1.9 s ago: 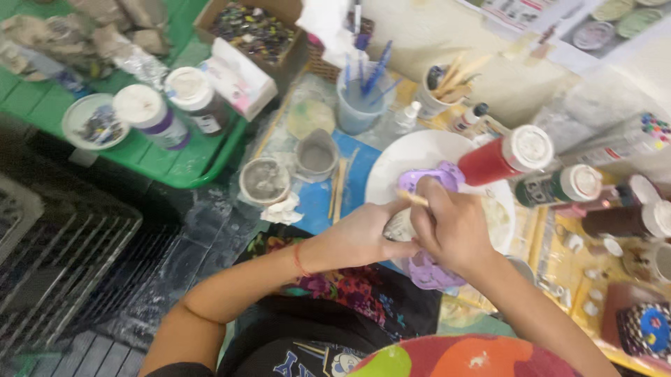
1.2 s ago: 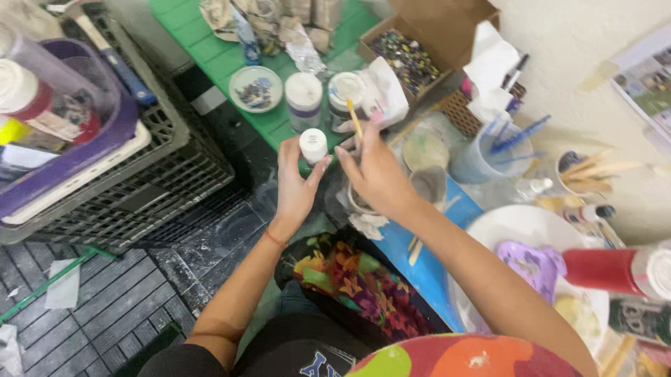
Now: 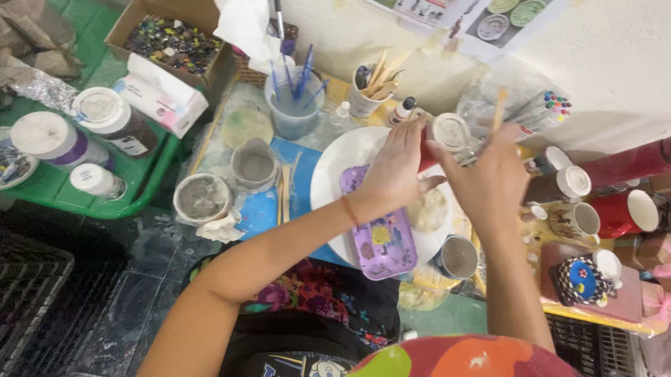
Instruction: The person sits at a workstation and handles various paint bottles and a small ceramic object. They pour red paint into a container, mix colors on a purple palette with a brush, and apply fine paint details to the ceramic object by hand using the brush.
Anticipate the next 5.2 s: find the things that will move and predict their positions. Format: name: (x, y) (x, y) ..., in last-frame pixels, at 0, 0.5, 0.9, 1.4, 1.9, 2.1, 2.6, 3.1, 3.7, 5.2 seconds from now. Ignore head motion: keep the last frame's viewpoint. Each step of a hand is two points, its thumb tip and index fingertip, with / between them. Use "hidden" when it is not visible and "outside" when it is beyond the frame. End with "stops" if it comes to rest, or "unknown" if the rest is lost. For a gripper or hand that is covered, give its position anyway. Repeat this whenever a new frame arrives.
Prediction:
yellow paintbrush: (498, 113) (543, 105) (518, 179) (494, 233) (471, 286) (462, 286) (451, 272) (448, 268) (445, 261) (436, 267)
white bottle lid with red paint inside: (450, 132) (482, 128) (465, 218) (412, 229) (406, 242) (405, 243) (406, 247) stops
left hand: (439, 179)/(424, 116) (447, 170)/(443, 125) (461, 261)/(475, 177) (409, 264)/(405, 200) (409, 265)/(392, 216) (408, 269)/(391, 222) (407, 272)/(388, 229) stops
right hand: (434, 148)/(489, 131) (474, 146)/(510, 111) (508, 227)/(479, 203) (494, 264)/(482, 264) (475, 287)/(478, 284) (471, 287)/(474, 282) (459, 274)/(461, 279) (455, 266)/(460, 269) (454, 258)/(455, 260) (442, 264)/(442, 266)

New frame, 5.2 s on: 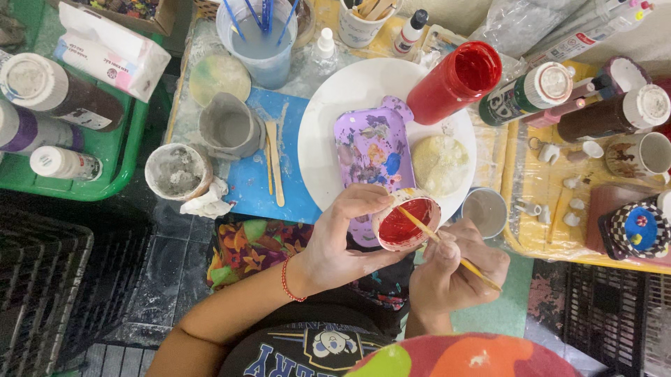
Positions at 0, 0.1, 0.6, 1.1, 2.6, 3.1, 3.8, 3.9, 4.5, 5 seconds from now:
yellow paintbrush: (446, 246) (445, 247) (452, 244) (448, 245) (553, 85) (524, 86) (526, 84) (526, 83) (496, 187) (418, 232)
white bottle lid with red paint inside: (406, 220) (406, 220) (406, 220) (407, 221) (447, 163) (451, 158) (451, 159) (451, 159) (356, 120) (351, 131)
left hand: (406, 250)/(380, 204) (407, 249)/(380, 205) (405, 251)/(379, 205) (406, 252)/(381, 204) (434, 202)/(449, 130) (441, 197)/(451, 126) (440, 197)/(454, 127) (439, 197)/(453, 126) (369, 156)/(345, 99) (367, 160)/(335, 109)
right hand: (452, 246)/(454, 242) (451, 246)/(447, 242) (461, 246)/(460, 242) (456, 248)/(453, 241) (567, 73)/(562, 94) (518, 72)/(522, 83) (539, 72)/(536, 89) (540, 72)/(539, 86) (522, 186)/(521, 197) (416, 236)/(429, 239)

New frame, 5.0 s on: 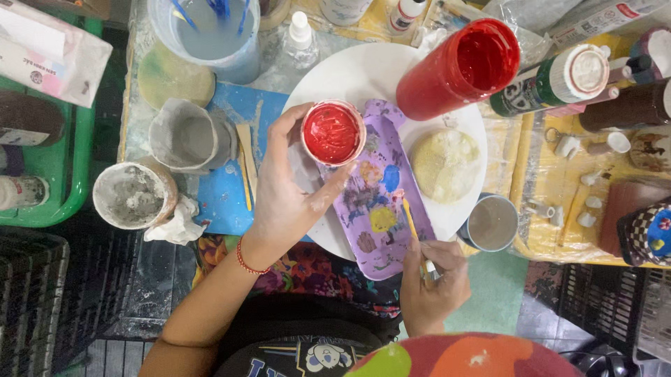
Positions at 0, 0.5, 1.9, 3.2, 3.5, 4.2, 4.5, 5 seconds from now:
white bottle lid with red paint inside: (333, 133) (350, 139) stops
left hand: (354, 167)/(311, 107) (367, 171)/(328, 113) stops
right hand: (414, 242)/(428, 248) (408, 236)/(421, 245) stops

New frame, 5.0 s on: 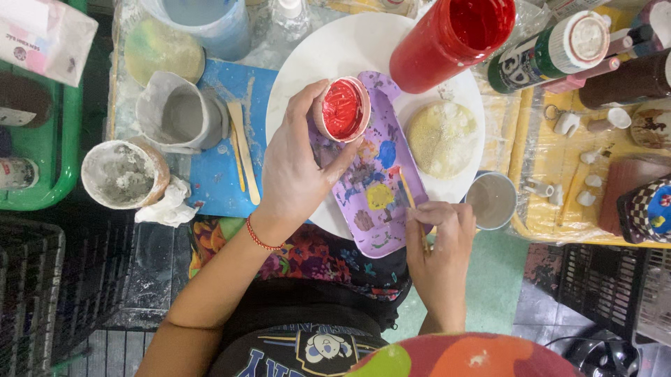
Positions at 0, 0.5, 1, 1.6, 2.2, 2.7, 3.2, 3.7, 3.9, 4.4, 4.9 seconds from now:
right hand: (409, 216)/(418, 215) (413, 213)/(422, 214) (410, 211)/(421, 212) (404, 214)/(409, 214) (406, 221)/(408, 221) stops

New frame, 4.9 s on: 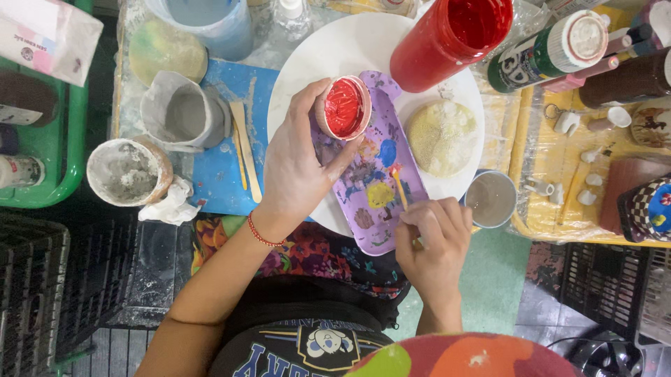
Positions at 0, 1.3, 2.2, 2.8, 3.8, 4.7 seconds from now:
right hand: (405, 218)/(408, 219) (416, 215)/(419, 206) (415, 216)/(415, 210) stops

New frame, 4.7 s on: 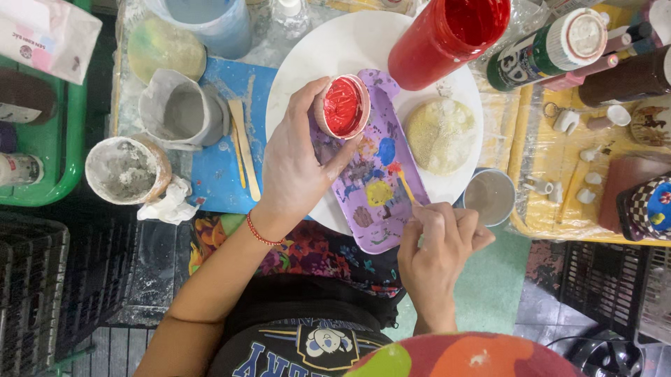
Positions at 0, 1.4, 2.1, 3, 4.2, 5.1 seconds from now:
yellow paintbrush: (413, 201) (418, 202) (415, 199) (418, 201) (397, 199) (403, 207)
right hand: (415, 219)/(413, 211) (420, 209)/(422, 199) (422, 202)/(420, 194) (423, 208)/(425, 200) (393, 221)/(397, 210) (401, 219)/(405, 209)

